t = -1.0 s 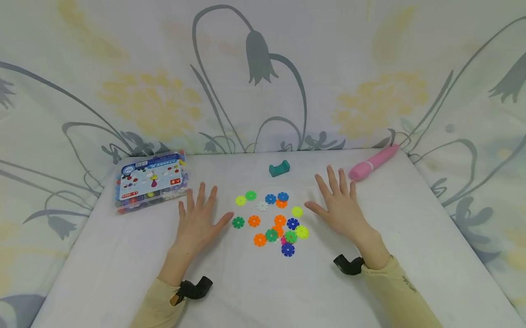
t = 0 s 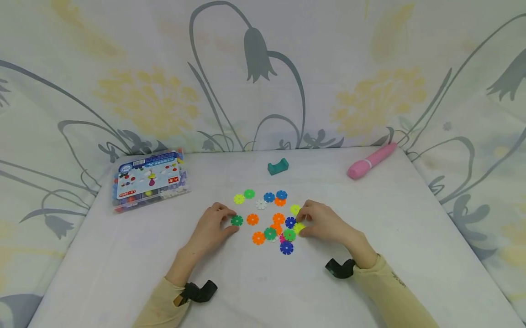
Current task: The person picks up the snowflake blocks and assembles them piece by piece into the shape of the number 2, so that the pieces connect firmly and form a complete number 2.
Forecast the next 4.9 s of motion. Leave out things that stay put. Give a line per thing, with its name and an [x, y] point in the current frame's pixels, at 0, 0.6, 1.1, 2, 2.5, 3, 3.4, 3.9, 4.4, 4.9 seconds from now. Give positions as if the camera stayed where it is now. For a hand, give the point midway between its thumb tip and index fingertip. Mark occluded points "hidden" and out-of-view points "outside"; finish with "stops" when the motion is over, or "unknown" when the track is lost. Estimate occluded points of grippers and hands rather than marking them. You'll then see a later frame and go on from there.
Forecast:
green snowflake block: [237, 220] [237, 221] [239, 220] [245, 205] [247, 207] [245, 205] [245, 206] [249, 207] stops
yellow snowflake block: [299, 228] [298, 221] [299, 219] [280, 201] [263, 208] [257, 206] [257, 206] [259, 207] stops
left hand: [240, 222] [240, 221] [241, 220] [247, 207] [247, 207] [246, 206] [246, 207] [249, 209] stops
right hand: [300, 227] [298, 221] [299, 220] [281, 205] [268, 212] [263, 211] [263, 210] [263, 213] [262, 215] [262, 219]

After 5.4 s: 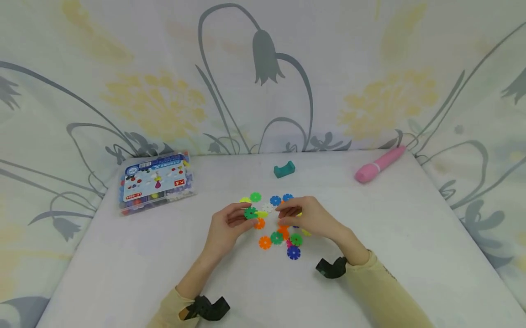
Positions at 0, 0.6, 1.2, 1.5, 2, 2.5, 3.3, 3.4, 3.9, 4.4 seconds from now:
yellow snowflake block: hidden [302, 213] [302, 213] [303, 212] [295, 204] [276, 209] [273, 210] stops
right hand: [281, 216] [306, 209] [304, 212] [305, 212] [296, 205] [279, 208] [277, 209] stops

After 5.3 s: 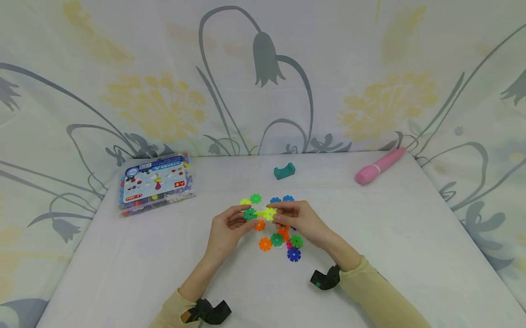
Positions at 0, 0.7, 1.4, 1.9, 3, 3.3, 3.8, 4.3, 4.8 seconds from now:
green snowflake block: [250, 215] [251, 218] [245, 225] [242, 227] [239, 224] stops
yellow snowflake block: [260, 214] [261, 215] [254, 222] [252, 223] [248, 220] stops
yellow snowflake block: [269, 214] [270, 212] [263, 218] [261, 219] stops
yellow snowflake block: [308, 232] [308, 232] [308, 232] [308, 232] [308, 232] [308, 232] [306, 227] [303, 223] [305, 219]
right hand: [273, 212] [272, 212] [269, 217] [272, 216] [303, 220] [305, 226] [303, 226] stops

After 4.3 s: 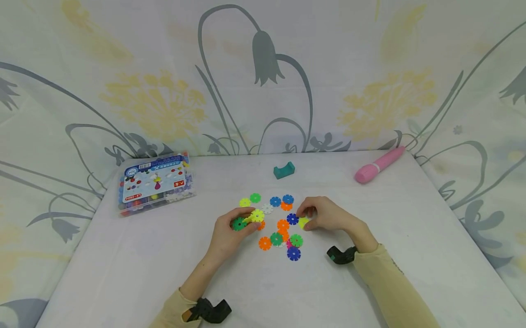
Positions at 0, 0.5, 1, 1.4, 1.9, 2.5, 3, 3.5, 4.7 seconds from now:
yellow snowflake block: [303, 222] [304, 218] [282, 212] [273, 218] [269, 217] [268, 218] [268, 218] [268, 219] [271, 223]
right hand: [302, 222] [303, 221] [286, 213] [278, 221] [275, 221] [274, 224] [274, 223] [274, 223] [275, 227]

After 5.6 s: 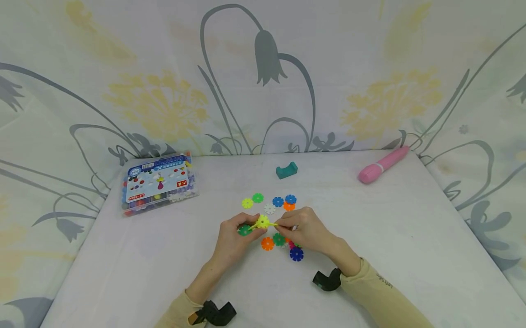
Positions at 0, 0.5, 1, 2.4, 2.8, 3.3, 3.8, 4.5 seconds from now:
green snowflake block: [279, 240] [279, 240] [279, 240] [279, 239] [284, 236] [291, 245] [299, 262] [282, 224]
right hand: [278, 228] [277, 229] [274, 227] [277, 243] [282, 241] [291, 251] [300, 266] [281, 227]

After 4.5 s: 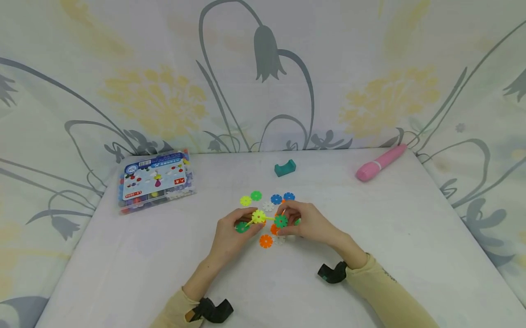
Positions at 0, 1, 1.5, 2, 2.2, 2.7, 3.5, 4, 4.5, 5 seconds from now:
green snowflake block: [242, 227] [241, 225] [243, 227] [238, 224] [237, 223] [237, 219] [251, 255] [264, 255] [264, 245] [267, 244]
yellow snowflake block: [250, 222] [249, 220] [251, 222] [247, 218] [245, 216] [245, 214] [252, 244] [260, 246] [259, 238] [261, 237]
yellow snowflake block: [259, 217] [257, 215] [260, 216] [255, 211] [253, 210] [254, 208] [254, 229] [259, 237] [255, 230] [255, 230]
yellow snowflake block: [270, 219] [268, 216] [270, 218] [265, 212] [263, 210] [263, 212] [263, 225] [263, 223] [257, 218] [256, 218]
green snowflake block: [281, 221] [277, 216] [278, 219] [275, 213] [272, 211] [272, 215] [272, 221] [266, 216] [258, 209] [257, 209]
right hand: [279, 225] [280, 215] [281, 216] [280, 208] [280, 209] [278, 215] [276, 218] [279, 215] [278, 228] [281, 231]

